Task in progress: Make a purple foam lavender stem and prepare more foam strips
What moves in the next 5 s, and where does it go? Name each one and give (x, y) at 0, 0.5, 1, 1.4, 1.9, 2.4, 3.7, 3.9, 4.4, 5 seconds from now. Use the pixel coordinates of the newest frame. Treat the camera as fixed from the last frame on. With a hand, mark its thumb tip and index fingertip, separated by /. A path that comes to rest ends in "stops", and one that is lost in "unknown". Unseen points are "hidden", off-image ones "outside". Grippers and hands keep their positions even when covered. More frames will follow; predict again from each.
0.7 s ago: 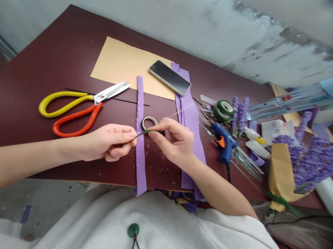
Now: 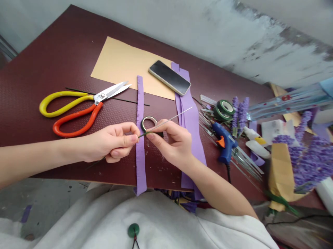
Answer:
thin wire stem with green tape wrapping: (138, 136) (136, 138) (134, 139) (132, 140) (132, 140) (130, 143) (130, 144) (129, 146) (130, 144) (126, 146)
right hand: (148, 136)/(148, 136) (146, 135)/(147, 137) (148, 131)/(144, 132) (146, 133)/(143, 134) (144, 134)/(143, 136) (140, 137)/(140, 139) (142, 138)/(143, 139) (142, 138)/(143, 139) (143, 138)/(142, 138) (145, 134)/(147, 134)

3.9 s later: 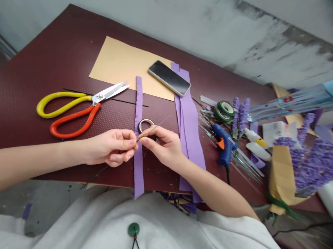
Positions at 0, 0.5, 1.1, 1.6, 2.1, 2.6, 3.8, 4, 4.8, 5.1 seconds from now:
thin wire stem with green tape wrapping: (126, 148) (127, 147) (123, 148) (123, 148) (120, 150) (119, 150) (115, 151) (114, 152) (112, 152) (111, 153)
left hand: (140, 144)/(133, 147) (141, 142)/(132, 143) (139, 139)/(134, 142) (139, 137)/(134, 146) (138, 138)/(132, 144) (137, 137)/(132, 141) (140, 136)/(135, 138) (139, 136)/(134, 141) (140, 136)/(134, 137) (138, 135)/(135, 141)
right hand: (139, 140)/(140, 141) (141, 140)/(140, 140) (143, 136)/(145, 136) (145, 133)/(150, 134) (145, 133)/(148, 135) stops

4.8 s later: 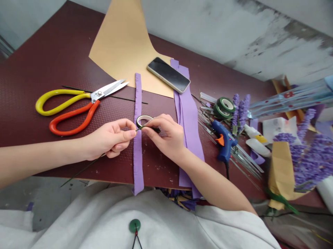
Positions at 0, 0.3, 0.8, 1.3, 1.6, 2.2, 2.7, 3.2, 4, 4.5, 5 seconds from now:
thin wire stem with green tape wrapping: (111, 149) (110, 150) (109, 150) (108, 151) (107, 153) (106, 154) (105, 154) (104, 153) (103, 156) (102, 157) (102, 159)
small green floral tape roll: (145, 122) (145, 122) (145, 122) (145, 122) (145, 122) (145, 121) (144, 121) (145, 120) (144, 118) (147, 113) (147, 112)

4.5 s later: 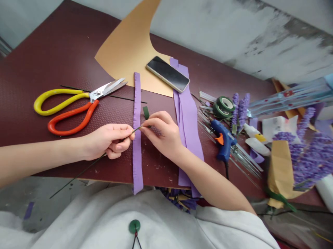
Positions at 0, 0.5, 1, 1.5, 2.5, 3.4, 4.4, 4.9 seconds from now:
thin wire stem with green tape wrapping: (101, 157) (101, 158) (101, 158) (101, 158) (100, 159) (79, 153) (42, 135) (33, 138)
small green floral tape roll: (146, 113) (146, 112) (142, 116) (142, 118) (143, 119) (142, 121) (132, 123) (129, 126)
left hand: (133, 131)/(131, 139) (134, 132)/(130, 138) (134, 133)/(129, 135) (134, 130)/(131, 139) (135, 132)/(130, 137) (136, 136)/(130, 139) (101, 126)/(102, 128) unknown
right hand: (142, 127)/(143, 129) (143, 127)/(145, 129) (142, 128)/(144, 131) (143, 128)/(144, 132) (142, 129)/(138, 127) (139, 133)/(137, 136) (106, 116)/(84, 116) (68, 113)/(52, 108)

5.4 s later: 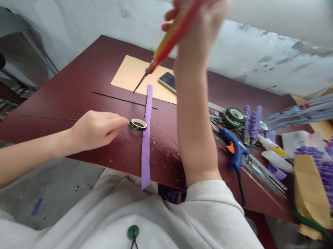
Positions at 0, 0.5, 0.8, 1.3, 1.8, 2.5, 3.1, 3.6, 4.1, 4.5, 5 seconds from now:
thin wire stem with green tape wrapping: (70, 120) (97, 106) (91, 101) (90, 97) (89, 97) (86, 98) (83, 97) (87, 99) (98, 104) (97, 105) (92, 103)
small green floral tape roll: (138, 124) (140, 118) (140, 115) (140, 116) (140, 113) (141, 108) (139, 103) (137, 116) stops
scissors with red and yellow handles: (159, 55) (199, 66) (196, 66) (198, 64) (195, 64) (192, 64) (191, 62) (179, 78) (168, 93) (163, 102) (163, 102)
left hand: (122, 125)/(127, 126) (137, 105)/(138, 107) (136, 104)/(137, 103) (135, 102)/(142, 96) (135, 97)/(139, 92) (139, 85)/(134, 89) (132, 86)/(133, 81) (132, 92)/(137, 83) (139, 104)/(145, 100) (136, 104)/(142, 103) (136, 100)/(139, 101)
right hand: (181, 1)/outside (266, 25)/(251, 9) (261, 28)/(240, 18) (253, 39)/(258, 30) (278, 19)/(240, 34) (262, 35)/(233, 43) (246, 41)/(228, 48) unknown

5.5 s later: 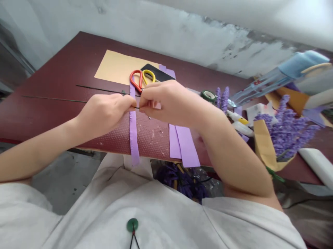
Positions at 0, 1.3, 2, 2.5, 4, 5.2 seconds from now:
thin wire stem with green tape wrapping: (82, 102) (127, 69) (111, 77) (61, 97) (113, 74) (157, 113)
scissors with red and yellow handles: (142, 86) (142, 86) (142, 86) (142, 86) (160, 79) (168, 86)
left hand: (131, 108)/(135, 107) (142, 147)/(136, 145) (141, 152)/(135, 148) (141, 159)/(137, 157) (130, 144)/(127, 143) (124, 165)/(137, 151)
right hand: (145, 110)/(145, 115) (139, 158)/(137, 162) (139, 160)/(136, 164) (139, 160)/(138, 164) (161, 77)/(166, 78) (209, 123)/(220, 130)

